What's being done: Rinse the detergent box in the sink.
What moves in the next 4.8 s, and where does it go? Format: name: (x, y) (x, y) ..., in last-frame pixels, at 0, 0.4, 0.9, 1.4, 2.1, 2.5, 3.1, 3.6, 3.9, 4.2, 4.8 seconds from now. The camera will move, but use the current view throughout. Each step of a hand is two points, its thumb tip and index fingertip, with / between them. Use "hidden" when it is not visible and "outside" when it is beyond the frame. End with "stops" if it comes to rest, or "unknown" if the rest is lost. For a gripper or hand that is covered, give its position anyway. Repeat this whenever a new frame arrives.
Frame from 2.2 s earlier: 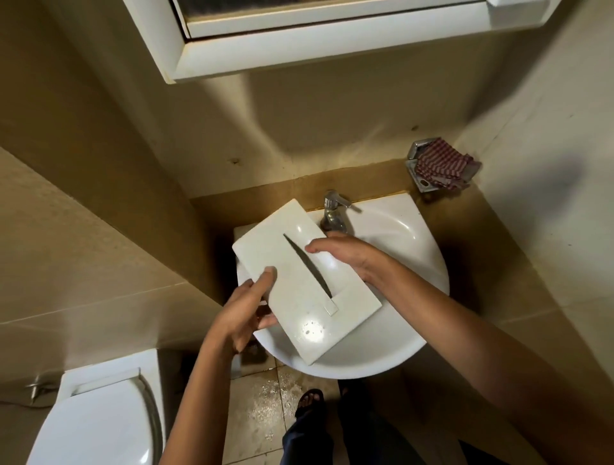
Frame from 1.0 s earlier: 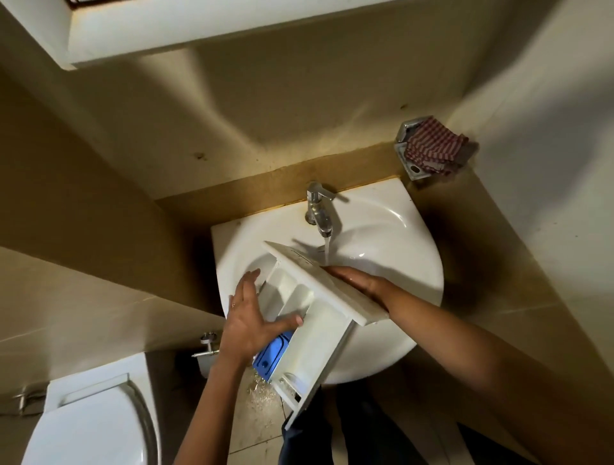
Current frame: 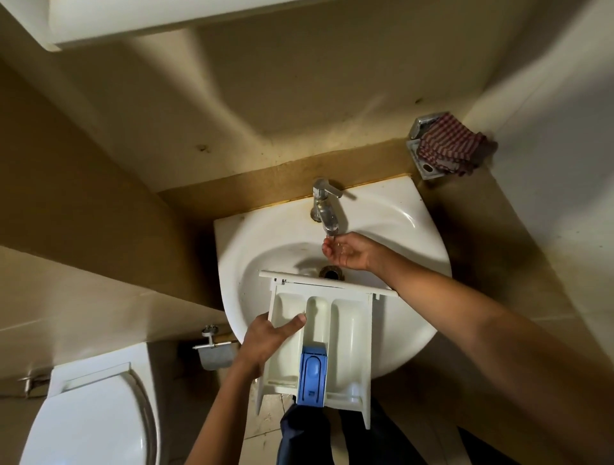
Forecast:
white detergent drawer with blue insert: (318, 337) (319, 338) (314, 319) (276, 298) (273, 297) (267, 295) (264, 320) (300, 340) (310, 335) (324, 323) (338, 321)
left hand: (306, 314)/(295, 322) (303, 313)/(286, 326) (299, 304)/(274, 325) (272, 293)/(252, 297) (273, 303)/(249, 293) (265, 300)/(239, 292) (248, 307)/(228, 333) (264, 344)/(259, 342) (272, 333)/(272, 332) (281, 320)/(279, 321) (295, 311)/(296, 312)
right hand: (328, 243)/(325, 241) (329, 246)/(327, 243) (311, 236)/(300, 243) (300, 264)/(286, 238) (268, 242)/(263, 223) (278, 265)/(279, 238) (341, 256)/(334, 261) (334, 235)/(324, 237) (331, 240)/(322, 236) (363, 229)/(362, 226) (292, 292)/(275, 283)

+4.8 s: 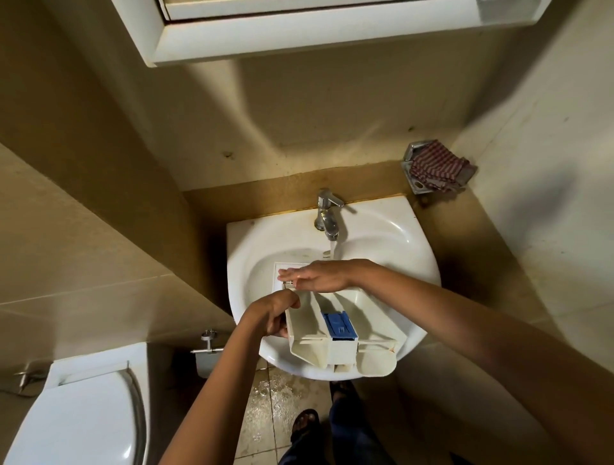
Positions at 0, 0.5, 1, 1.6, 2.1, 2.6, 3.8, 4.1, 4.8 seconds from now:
white detergent drawer with blue insert: (334, 316) (321, 311) (314, 311) (284, 304) (276, 303) (276, 286) (276, 265) (282, 264) (293, 270)
left hand: (296, 304)/(296, 307) (282, 302)/(286, 302) (276, 301)/(280, 306) (250, 296)/(247, 298) (245, 307)/(237, 297) (257, 302)/(242, 281) (268, 287)/(245, 280) (286, 281)/(256, 283) (303, 287)/(268, 293)
right hand: (294, 284)/(279, 278) (336, 282)/(325, 274) (352, 293)/(335, 272) (345, 304)/(335, 297) (345, 283)/(339, 282) (322, 278)/(309, 269) (335, 266)/(331, 266) (342, 270)/(339, 260) (341, 264)/(336, 261)

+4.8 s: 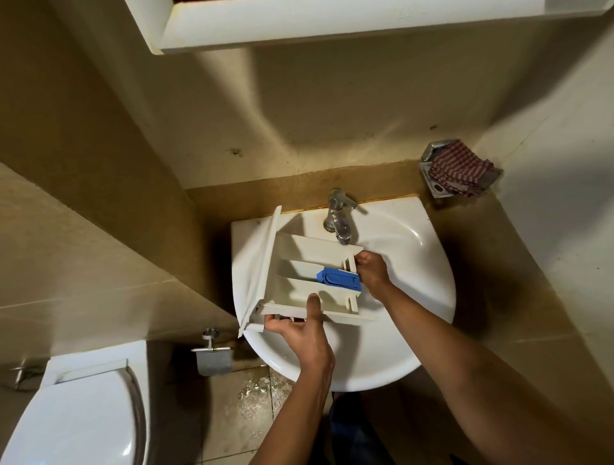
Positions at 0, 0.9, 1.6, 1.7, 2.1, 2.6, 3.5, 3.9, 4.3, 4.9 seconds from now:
white detergent drawer with blue insert: (302, 275) (300, 277) (300, 278) (298, 279) (296, 287) (299, 286) (296, 293) (303, 296) (306, 297) (298, 301)
left hand: (314, 296)/(276, 300) (317, 290)/(273, 307) (315, 294)/(274, 307) (314, 294)/(272, 307) (313, 304)/(273, 314) (315, 306)/(277, 313) (302, 305)/(268, 313) (306, 306)/(276, 309) (290, 304)/(275, 311) (283, 311)/(270, 321)
right hand: (351, 269)/(346, 264) (343, 269)/(337, 266) (344, 262)/(342, 267) (349, 261)/(343, 262) (341, 255)/(345, 251) (343, 249)/(341, 256) (329, 261)/(328, 257) (302, 247)/(317, 250) (331, 276)/(328, 259) (334, 246)/(327, 239)

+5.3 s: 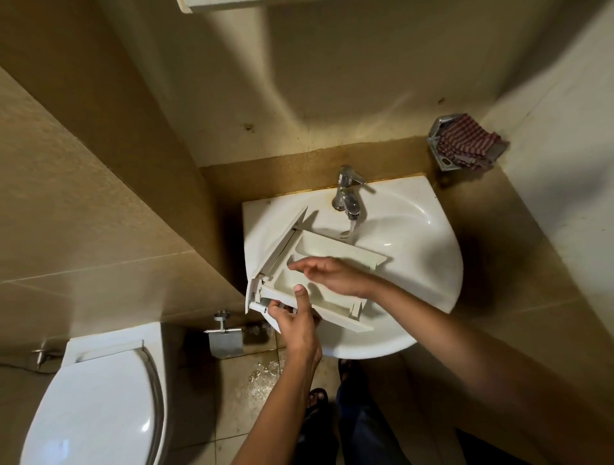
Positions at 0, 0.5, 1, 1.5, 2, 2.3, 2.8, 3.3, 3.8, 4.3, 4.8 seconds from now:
white detergent drawer with blue insert: (312, 276) (307, 275) (288, 257) (281, 228) (297, 219) (295, 220) (305, 232) (338, 275) (355, 278) (355, 259) (348, 260)
red checkered cloth: (469, 143) (469, 143) (469, 143) (469, 143) (469, 143) (469, 143) (469, 143) (469, 143) (469, 143) (459, 138) (451, 139)
chrome tap lever: (357, 177) (357, 177) (359, 180) (347, 181) hidden hidden hidden hidden (343, 178) stops
left hand: (298, 286)/(287, 292) (296, 288)/(277, 294) (301, 281)/(260, 282) (302, 257)/(268, 248) (314, 259)/(284, 250) (323, 269)/(281, 237) (283, 265)/(283, 249) (319, 232)/(312, 236) (326, 254)/(326, 277) (319, 246)/(317, 261) (314, 254)/(312, 269)
right hand: (304, 274)/(290, 268) (358, 303)/(342, 296) (382, 204)/(375, 193) (353, 208)/(348, 200) (341, 166)/(323, 184) (338, 193)/(338, 189) (344, 197)/(342, 191) (326, 245)/(312, 252) (368, 261)/(352, 250) (474, 157)/(472, 146) (480, 145)/(482, 141)

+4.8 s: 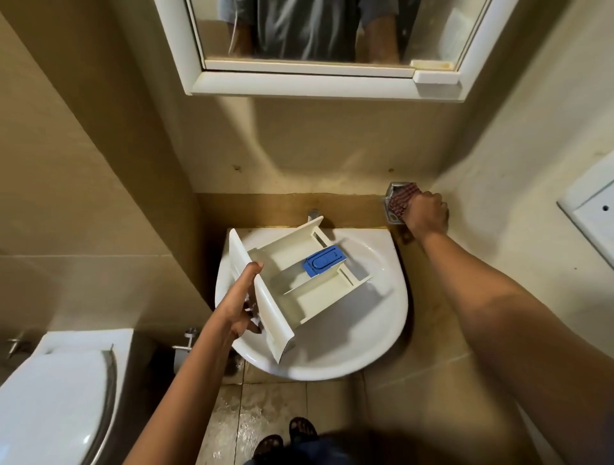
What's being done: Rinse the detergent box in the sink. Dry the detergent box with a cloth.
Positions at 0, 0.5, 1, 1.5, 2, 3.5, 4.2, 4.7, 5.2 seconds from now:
white detergent drawer with blue insert: (293, 279) (272, 290) (180, 358) outside hidden hidden hidden hidden hidden
red checkered cloth: (404, 199) (403, 202) (322, 225) (66, 376) outside hidden hidden hidden hidden
left hand: (261, 265)/(265, 284) (240, 275)/(245, 292) (153, 328)/(188, 331) outside unknown
right hand: (417, 205)/(421, 203) (412, 204)/(419, 199) (339, 200)/(334, 202) (73, 353)/(51, 364) outside unknown

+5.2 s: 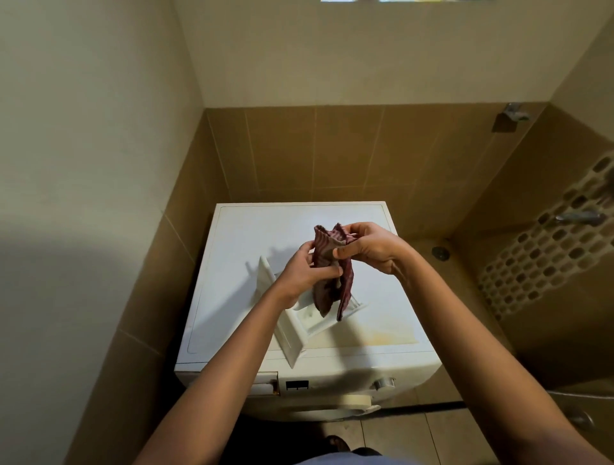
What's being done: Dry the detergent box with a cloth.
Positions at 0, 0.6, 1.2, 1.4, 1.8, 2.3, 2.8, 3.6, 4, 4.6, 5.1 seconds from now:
white detergent drawer with blue insert: (303, 313) (303, 313) (303, 313) (303, 313) (303, 313) (300, 284) (284, 276) (268, 275) (275, 274) (298, 268) (305, 270)
red checkered cloth: (333, 268) (341, 276) (352, 281) (338, 283) (377, 281) (364, 258) (312, 274) (312, 282) (314, 282) (318, 285) (282, 254)
left hand: (340, 272)/(327, 245) (319, 268)/(329, 260) (333, 257)/(336, 253) (329, 247)/(339, 248) (290, 266)/(281, 256) (291, 297)/(281, 293) (272, 267)/(264, 277) (273, 267)/(260, 252) (270, 268)/(261, 250) (272, 270)/(262, 250) (270, 272)/(258, 255)
right hand: (335, 257)/(330, 243) (355, 264)/(343, 248) (354, 260)/(351, 238) (365, 289)/(356, 283) (377, 251)/(368, 257) (359, 245)/(354, 255) (297, 281)/(302, 294) (299, 279)/(294, 271) (308, 278)/(309, 276) (311, 274)/(314, 279) (275, 269)/(275, 261)

